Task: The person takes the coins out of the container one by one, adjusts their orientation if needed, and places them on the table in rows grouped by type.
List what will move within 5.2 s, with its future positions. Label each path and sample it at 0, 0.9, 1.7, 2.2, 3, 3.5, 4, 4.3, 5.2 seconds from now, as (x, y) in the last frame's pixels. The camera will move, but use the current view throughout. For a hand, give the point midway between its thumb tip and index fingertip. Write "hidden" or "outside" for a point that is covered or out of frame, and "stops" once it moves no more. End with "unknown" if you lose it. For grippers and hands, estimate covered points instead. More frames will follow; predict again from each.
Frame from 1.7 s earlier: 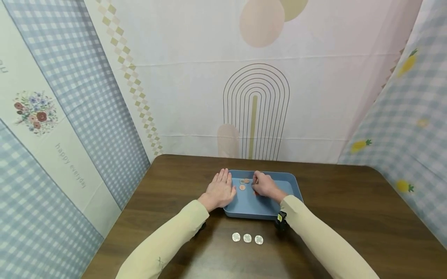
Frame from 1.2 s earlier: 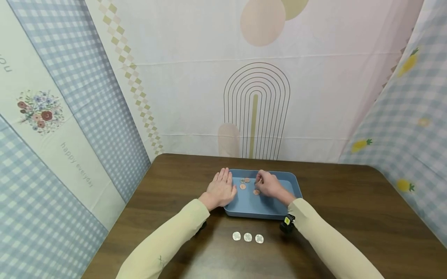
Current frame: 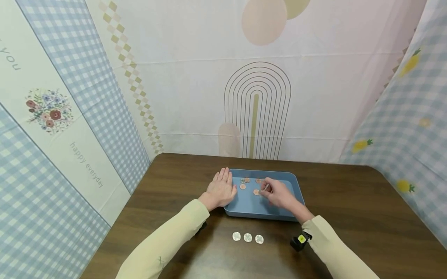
silver coin: (262, 191) (269, 199) (274, 210) (272, 226) (271, 240) (271, 238) (270, 241) (270, 241) (273, 237)
right hand: (263, 192) (270, 197) (275, 209) (272, 226) (273, 239) (273, 235) (272, 238) (272, 236) (265, 215)

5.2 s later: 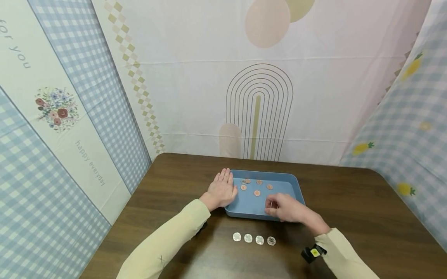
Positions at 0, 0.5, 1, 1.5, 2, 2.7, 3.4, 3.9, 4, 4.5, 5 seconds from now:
silver coin: (244, 181) (244, 181) (244, 181) (244, 181) (244, 181) (246, 177) (247, 181) (247, 183) (247, 183) (250, 182) (255, 181)
right hand: (268, 211) (265, 197) (261, 184) (256, 178) (251, 173) (247, 176) (249, 181) (248, 183) (248, 183) (252, 182) (259, 180)

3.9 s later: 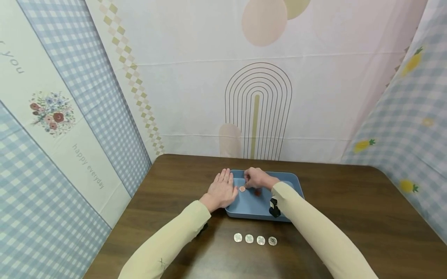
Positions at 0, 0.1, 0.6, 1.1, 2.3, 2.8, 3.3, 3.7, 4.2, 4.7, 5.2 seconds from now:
silver coin: (247, 184) (247, 184) (250, 183) (255, 182) (275, 196) (277, 210) (281, 220) (286, 227) (288, 231) (290, 229) (288, 234)
right hand: (248, 185) (248, 185) (251, 184) (258, 182) (277, 195) (279, 208) (282, 218) (288, 226) (290, 230) (289, 224) (283, 225)

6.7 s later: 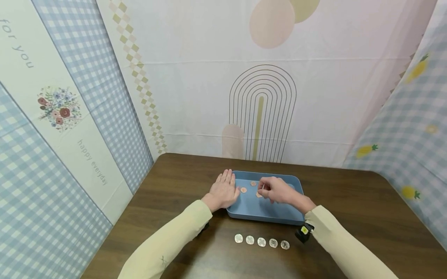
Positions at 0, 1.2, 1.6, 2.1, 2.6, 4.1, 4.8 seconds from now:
copper coin: (244, 190) (244, 190) (245, 187) (246, 188) (247, 187) (263, 184) (277, 190)
right hand: (260, 192) (247, 184) (245, 187) (247, 188) (248, 186) (266, 184) (278, 190)

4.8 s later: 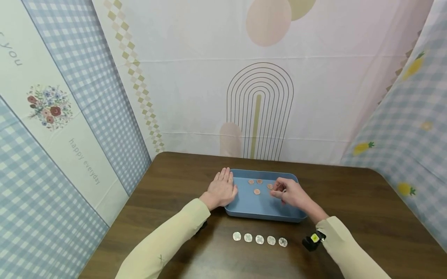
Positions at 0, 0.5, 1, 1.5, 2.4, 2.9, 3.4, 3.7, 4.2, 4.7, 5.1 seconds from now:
copper coin: (272, 193) (279, 195) (289, 201) (296, 214) (293, 245) (295, 244) (298, 238) stops
right hand: (274, 193) (282, 195) (290, 201) (299, 213) (297, 244) (297, 242) (298, 236) (299, 228) (293, 221) (286, 209) (281, 204)

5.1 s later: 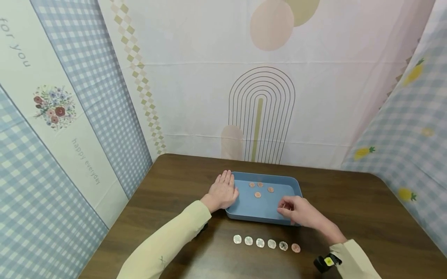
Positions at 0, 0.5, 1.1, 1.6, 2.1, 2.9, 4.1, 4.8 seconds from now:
copper coin: (258, 195) (258, 195) (258, 195) (258, 195) (258, 194) (257, 195) (270, 193) (284, 198)
right hand: (279, 210) (272, 203) (264, 196) (262, 192) (259, 193) (258, 195) (270, 191) (285, 197)

